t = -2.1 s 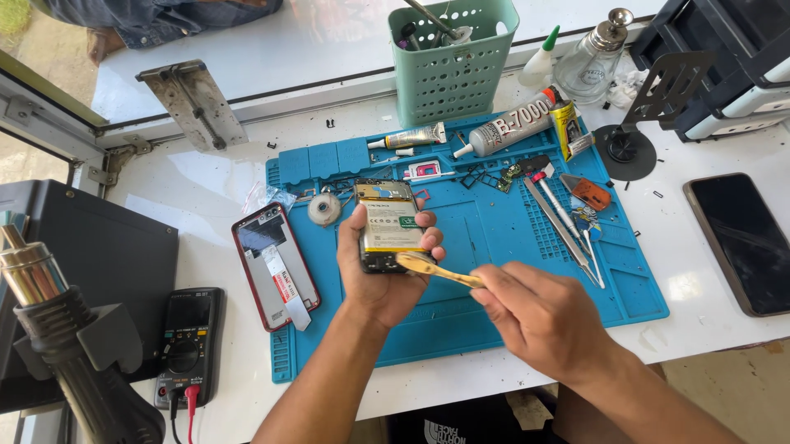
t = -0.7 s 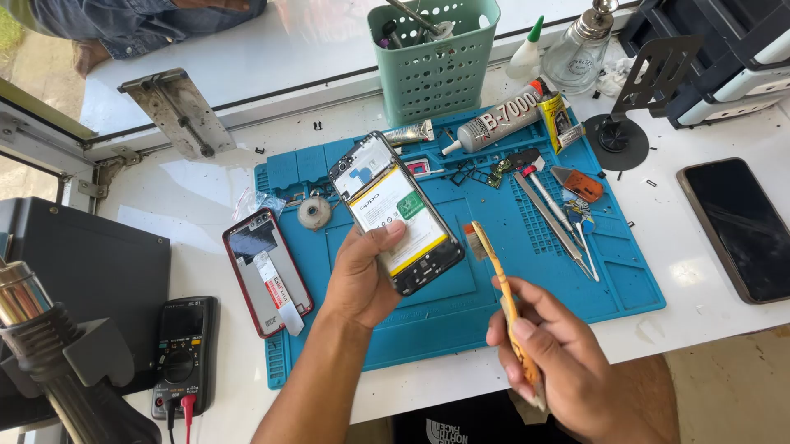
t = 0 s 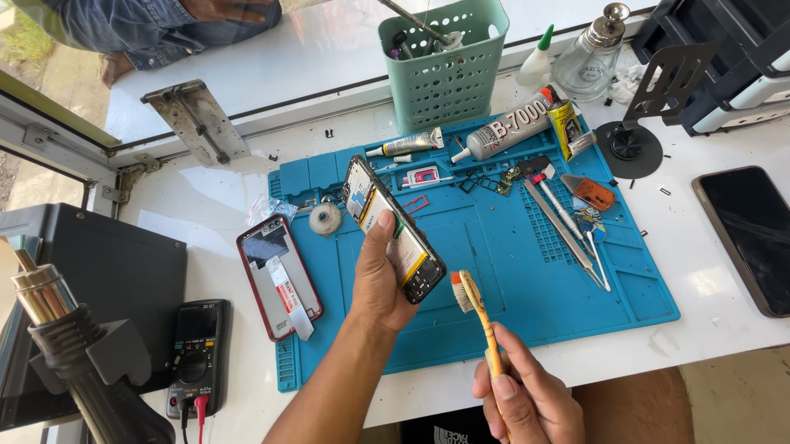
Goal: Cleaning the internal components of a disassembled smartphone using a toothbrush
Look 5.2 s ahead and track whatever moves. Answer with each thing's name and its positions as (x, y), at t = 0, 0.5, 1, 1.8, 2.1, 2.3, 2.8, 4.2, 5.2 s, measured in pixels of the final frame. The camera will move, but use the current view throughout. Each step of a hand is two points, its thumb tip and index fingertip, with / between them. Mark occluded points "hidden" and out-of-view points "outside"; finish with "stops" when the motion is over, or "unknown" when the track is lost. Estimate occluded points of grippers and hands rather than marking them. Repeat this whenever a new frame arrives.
opened smartphone with exposed battery: (393, 229) (391, 229) (425, 251) (402, 235) (408, 238) (414, 240) (423, 242) (424, 237) (437, 250)
yellow toothbrush: (491, 347) (486, 346) (495, 333) (495, 360) (495, 348) (494, 327) (502, 322) (505, 322) (488, 361)
left hand: (384, 219)/(397, 215) (395, 226)/(397, 221) (438, 252)/(435, 240) (399, 230)/(408, 240) (411, 235)/(421, 246) (422, 233)/(425, 233) (433, 234)/(429, 223) (431, 252)/(446, 209) (421, 235)/(461, 225)
right hand: (499, 382)/(496, 331) (498, 380)/(491, 331) (508, 366)/(499, 309) (508, 396)/(498, 344) (513, 379)/(501, 331) (509, 368)/(500, 317) (510, 354)/(506, 304) (507, 356)/(507, 299) (503, 398)/(490, 340)

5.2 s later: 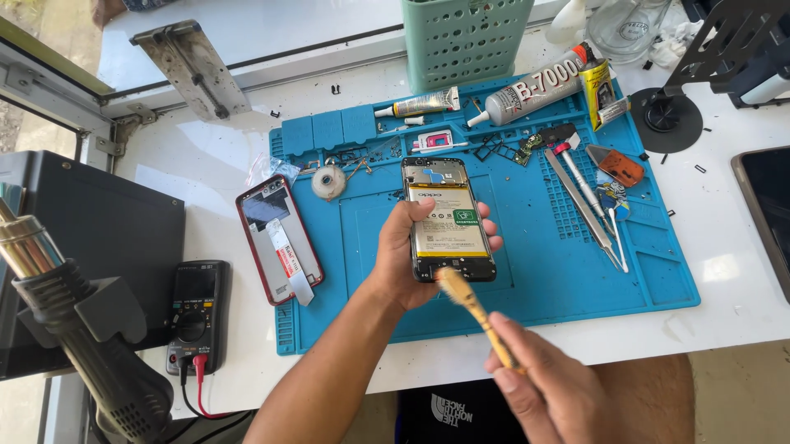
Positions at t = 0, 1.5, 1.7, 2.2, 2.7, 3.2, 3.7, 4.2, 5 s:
opened smartphone with exposed battery: (446, 220) (427, 210) (433, 212) (427, 213) (422, 211) (413, 209) (408, 214) (410, 211) (414, 209)
yellow toothbrush: (494, 338) (518, 319) (481, 329) (539, 309) (445, 334) (446, 329) (522, 297) (544, 288) (511, 301)
left hand: (430, 203)/(474, 194) (408, 195)/(452, 179) (413, 198)/(457, 185) (410, 197)/(450, 181) (401, 196)/(445, 179) (390, 196)/(431, 173) (386, 198)/(423, 174) (385, 201)/(425, 176) (392, 193)/(431, 174)
right hand: (507, 376)/(497, 317) (519, 356)/(524, 303) (487, 367)/(487, 313) (532, 345)/(548, 292) (454, 367)/(457, 316) (461, 359)/(462, 311) (510, 322)/(523, 269) (532, 321)/(543, 262) (512, 328)/(509, 274)

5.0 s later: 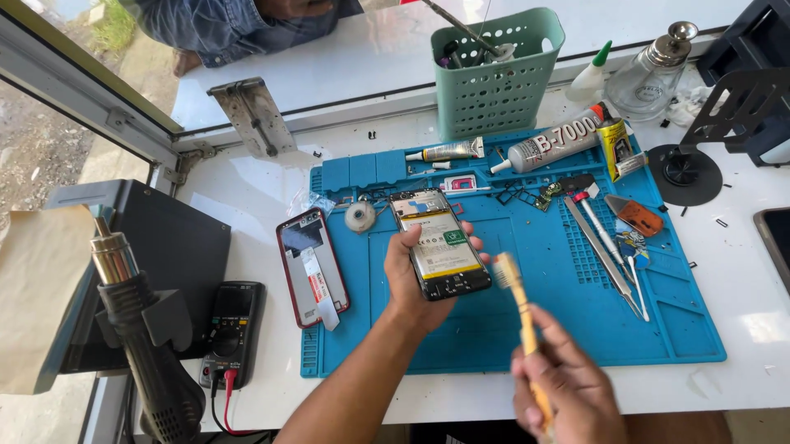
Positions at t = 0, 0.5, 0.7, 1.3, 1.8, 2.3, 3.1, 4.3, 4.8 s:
opened smartphone with exposed battery: (438, 244) (445, 247) (447, 246) (448, 245) (444, 244) (438, 240) (447, 240) (464, 255) (450, 251)
yellow toothbrush: (530, 339) (509, 346) (524, 345) (537, 348) (469, 360) (484, 366) (592, 348) (539, 376) (536, 373)
left hand: (420, 229)/(455, 213) (428, 229)/(462, 213) (428, 228)/(466, 216) (427, 227)/(462, 210) (424, 227)/(461, 213) (419, 228)/(457, 210) (453, 261)/(467, 205) (472, 242)/(472, 242) (438, 226)/(455, 232)
right hand: (529, 365)/(528, 312) (512, 375)/(512, 320) (524, 378)/(532, 326) (537, 373)/(544, 319) (476, 386)/(471, 335) (490, 395)/(488, 344) (589, 373)/(580, 326) (544, 415)/(545, 358) (544, 413)/(542, 364)

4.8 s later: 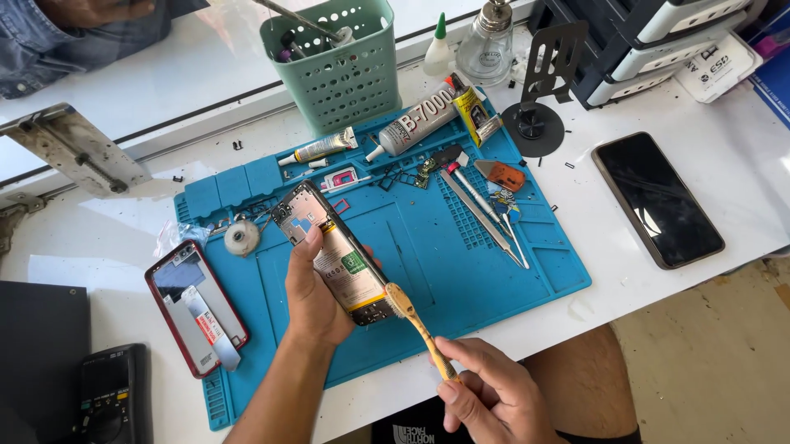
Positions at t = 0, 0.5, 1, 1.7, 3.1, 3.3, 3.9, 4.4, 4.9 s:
opened smartphone with exposed battery: (336, 254) (342, 256) (310, 246) (344, 273) (370, 285) (369, 280) (377, 287) (383, 292) (381, 285)
yellow toothbrush: (436, 353) (421, 331) (420, 355) (409, 344) (430, 291) (455, 271) (465, 287) (464, 260) (477, 272)
left hand: (314, 233)/(339, 232) (331, 236)/(348, 236) (266, 225)/(313, 228) (316, 245)/(356, 258) (362, 240)/(379, 271) (361, 234)/(384, 263) (368, 239)/(392, 264) (374, 244)/(395, 273) (373, 242)/(399, 272)
right hand: (448, 389)/(440, 342) (440, 368)/(428, 320) (438, 396)/(434, 347) (422, 381)/(417, 336) (448, 319)/(430, 274) (465, 302)/(453, 254) (476, 297)/(456, 256) (478, 277)/(462, 237) (495, 283)/(480, 243)

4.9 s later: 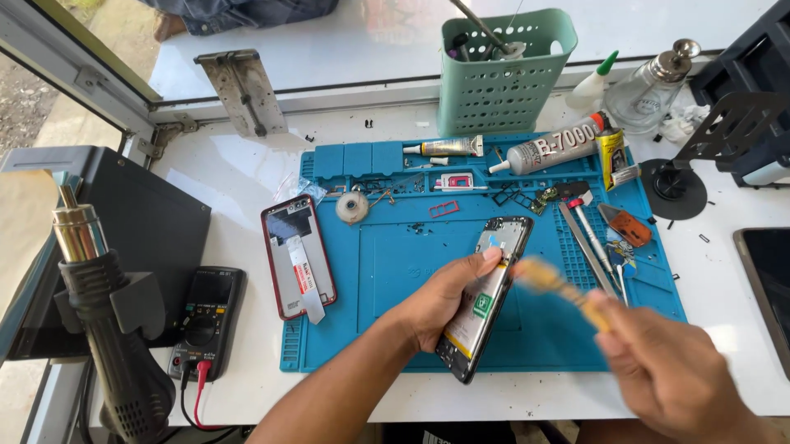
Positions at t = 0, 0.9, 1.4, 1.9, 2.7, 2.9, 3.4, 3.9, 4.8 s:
opened smartphone with exposed battery: (484, 296) (488, 309) (490, 307) (495, 295) (472, 253) (469, 252) (487, 270) (482, 253) (471, 252)
yellow toothbrush: (595, 316) (621, 258) (612, 300) (625, 299) (616, 345) (604, 358) (603, 291) (608, 314) (530, 347)
left hand: (492, 253)/(503, 289) (499, 262)/(504, 297) (506, 265)/(510, 285) (500, 264)/(503, 264) (480, 269)/(484, 221) (473, 257)/(473, 216) (472, 269)/(489, 233) (488, 273)/(486, 227) (481, 274)/(488, 228)
right hand: (613, 333)/(608, 288) (628, 302)/(631, 255) (615, 331)/(618, 287) (631, 340)/(635, 286) (618, 400)/(628, 333) (601, 414)/(616, 346) (603, 356)/(609, 296) (604, 363)/(629, 309) (545, 394)/(545, 338)

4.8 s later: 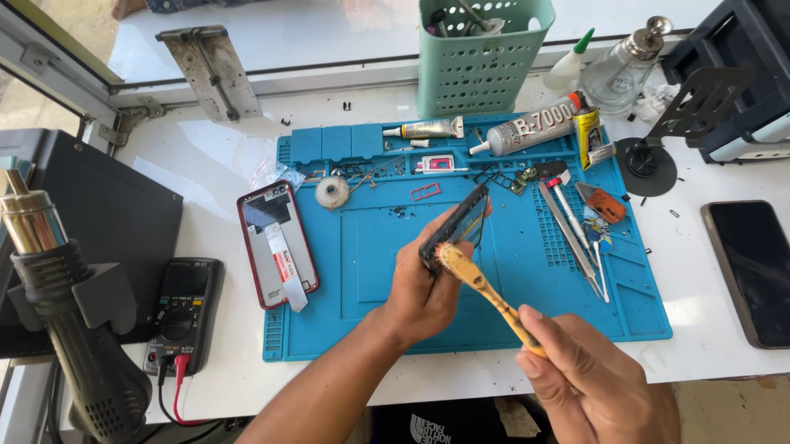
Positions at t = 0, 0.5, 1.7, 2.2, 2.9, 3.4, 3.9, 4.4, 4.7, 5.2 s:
opened smartphone with exposed battery: (456, 229) (458, 240) (458, 261) (457, 254) (457, 246) (459, 247) (459, 246) (464, 247) stops
yellow toothbrush: (516, 321) (544, 280) (520, 288) (513, 300) (491, 321) (472, 324) (390, 344) (297, 235) (288, 185) (300, 182)
left hand: (467, 251)/(473, 205) (470, 258)/(485, 217) (457, 219)/(485, 231) (446, 219)/(456, 225) (439, 213)/(477, 214) (441, 213)/(483, 214) (438, 208)/(483, 216) (446, 210)/(489, 217) stops
right hand: (530, 365)/(530, 311) (562, 330)/(577, 269) (525, 341)/(532, 282) (516, 349)/(520, 289) (507, 362)/(500, 309) (488, 367)/(483, 313) (410, 403)/(393, 328) (271, 270)/(296, 207) (274, 227)/(299, 169) (268, 218)/(298, 178)

